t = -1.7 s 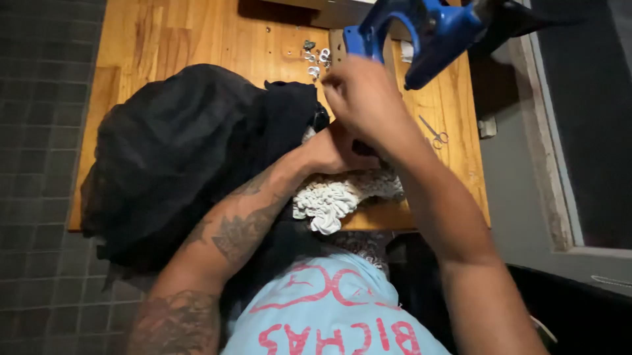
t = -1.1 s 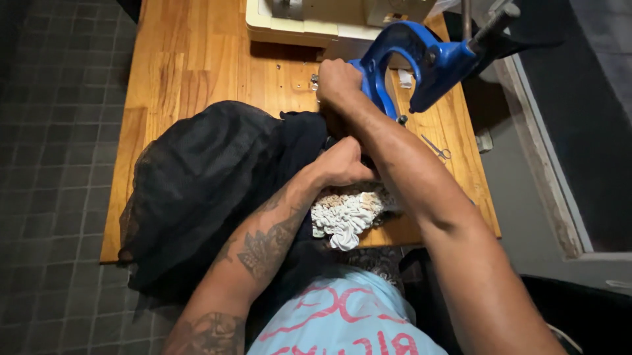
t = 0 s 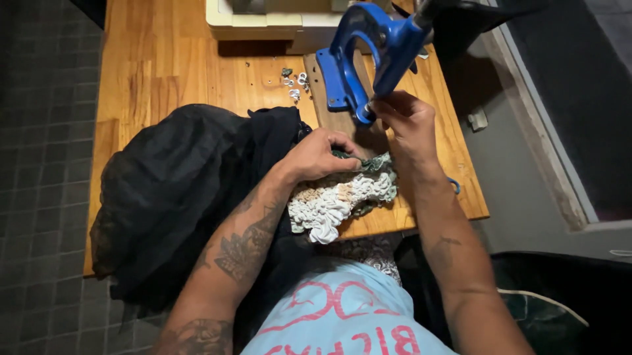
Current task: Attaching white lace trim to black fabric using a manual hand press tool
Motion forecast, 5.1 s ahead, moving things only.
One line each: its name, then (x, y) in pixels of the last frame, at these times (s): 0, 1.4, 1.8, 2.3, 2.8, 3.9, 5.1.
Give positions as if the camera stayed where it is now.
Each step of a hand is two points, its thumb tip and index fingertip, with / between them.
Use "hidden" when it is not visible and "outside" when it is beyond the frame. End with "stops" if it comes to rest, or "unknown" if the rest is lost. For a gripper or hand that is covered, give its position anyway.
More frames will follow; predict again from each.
white ruffled lace fabric with dark green edge: (341, 195) (340, 193) (338, 193) (350, 179) (358, 170) (346, 167) (346, 168)
left hand: (359, 168)/(360, 158) (359, 167)/(360, 160) (361, 156)/(360, 149) (372, 138)/(368, 128) (373, 124)/(368, 117) (366, 105)/(363, 112) (363, 104)/(360, 109)
right hand: (368, 107)/(379, 103) (372, 102)/(382, 100) (365, 145)/(372, 127) (384, 136)/(384, 131) (404, 122)/(398, 120) (402, 100)/(401, 111) (398, 101)/(394, 105)

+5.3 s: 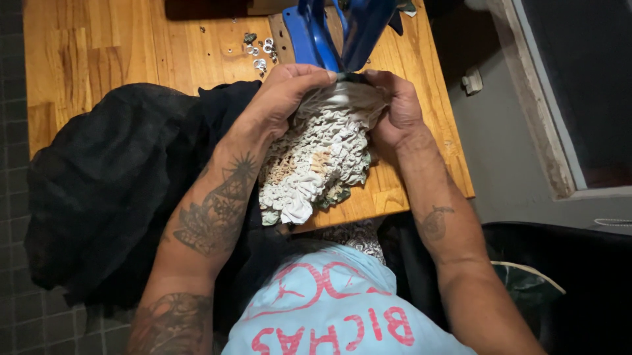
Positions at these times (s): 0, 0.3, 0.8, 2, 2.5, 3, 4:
left hand: (334, 79)/(331, 86) (336, 80)/(329, 89) (336, 86)/(328, 92) (336, 89)/(331, 87) (337, 87)/(329, 93) (337, 85)/(324, 88) (334, 84)/(343, 66)
right hand: (367, 74)/(358, 79) (360, 77)/(351, 82) (357, 84)/(364, 87) (364, 82)/(364, 85) (349, 83)/(358, 86) (353, 92)/(357, 80) (355, 79)/(351, 78)

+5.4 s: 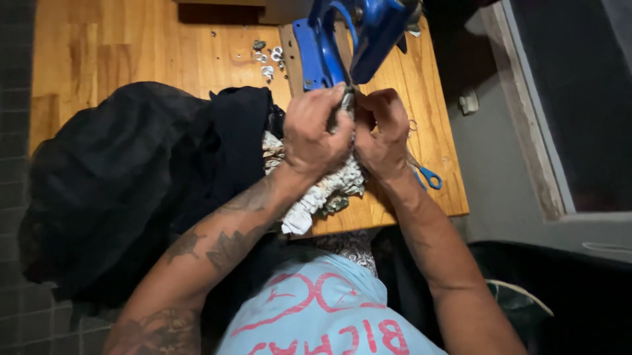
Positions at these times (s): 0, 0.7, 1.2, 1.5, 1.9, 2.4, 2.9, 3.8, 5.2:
small silver scissors: (411, 126) (411, 126) (411, 126) hidden hidden hidden hidden hidden (367, 102)
left hand: (347, 111)/(347, 94) (358, 97)/(342, 74) (347, 103)/(350, 81) (348, 102)/(346, 78) (349, 99)/(346, 73) (348, 104)/(349, 73) (349, 102)/(349, 63) (351, 99)/(343, 64) (352, 99)/(346, 68)
right hand: (362, 101)/(357, 105) (352, 111)/(356, 108) (398, 122)/(401, 125) (403, 115)/(403, 114) (381, 111)/(382, 76) (353, 109)/(348, 94) (351, 119)/(345, 101) (367, 117)/(370, 105) (387, 100)/(370, 106)

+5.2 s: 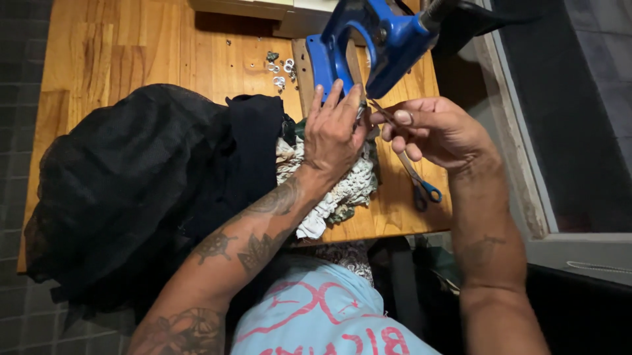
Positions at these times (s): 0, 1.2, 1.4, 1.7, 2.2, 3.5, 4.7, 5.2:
small silver scissors: (388, 115) (380, 109) (375, 103) (375, 104) (378, 110) (376, 117) (370, 127) (366, 127)
left hand: (363, 113)/(360, 84) (363, 116)/(360, 85) (362, 116)/(360, 86) (358, 119)/(358, 87) (356, 120)/(359, 87) (363, 113)/(361, 88) (375, 118)/(359, 89) (358, 109)/(360, 90)
right hand: (400, 116)/(382, 120) (391, 111)/(383, 120) (382, 98)/(383, 114) (383, 102)/(391, 118) (387, 110)/(381, 122) (384, 123)/(373, 123) (367, 143)/(359, 118) (367, 136)/(356, 119)

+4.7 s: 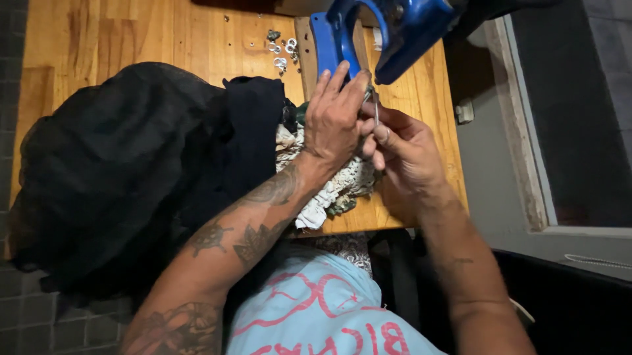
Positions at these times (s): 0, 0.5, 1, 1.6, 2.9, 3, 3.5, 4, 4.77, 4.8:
small silver scissors: (377, 116) (373, 116) (372, 111) (380, 115) (405, 114) (398, 110) (396, 108) hidden hidden hidden
left hand: (382, 106)/(366, 74) (364, 96)/(368, 75) (363, 101)/(368, 77) (363, 102)/(366, 76) (371, 101)/(364, 76) (371, 101)/(366, 75) (370, 100)/(366, 77) (370, 102)/(366, 74) (364, 99)/(368, 75) (363, 96)/(369, 76)
right hand: (374, 133)/(365, 106) (374, 126)/(362, 107) (369, 126)/(362, 106) (389, 115)/(364, 101) (407, 125)/(408, 115) (405, 130)/(404, 131) (401, 122)/(400, 125) (369, 104)/(373, 88) (368, 88)/(362, 80) (368, 88)/(362, 80)

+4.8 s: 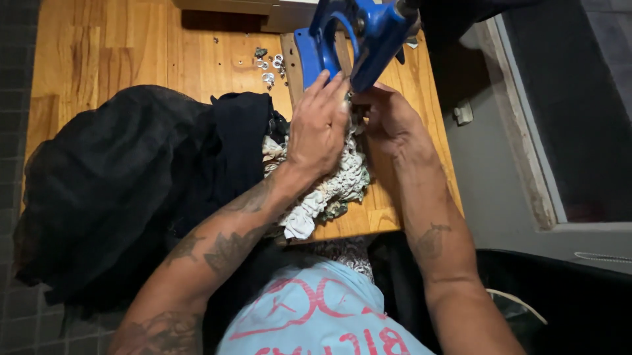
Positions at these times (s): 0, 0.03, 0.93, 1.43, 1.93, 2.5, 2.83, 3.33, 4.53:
white ruffled lace fabric with dark green edge: (331, 182) (331, 182) (321, 177) stops
left hand: (343, 104)/(348, 82) (342, 102)/(349, 82) (346, 97)/(350, 94) (350, 108)/(349, 99) (347, 102)/(349, 93) (351, 104)/(351, 97) (351, 100)/(353, 98) (351, 96)/(349, 96) (350, 98)/(351, 90)
right hand: (348, 93)/(343, 86) (348, 94)/(343, 86) (354, 103)/(358, 94) (355, 107)/(356, 100) (360, 109)/(357, 97) (356, 103)/(358, 96) (358, 105)/(359, 96) (354, 101)/(356, 95) (352, 104)/(355, 96)

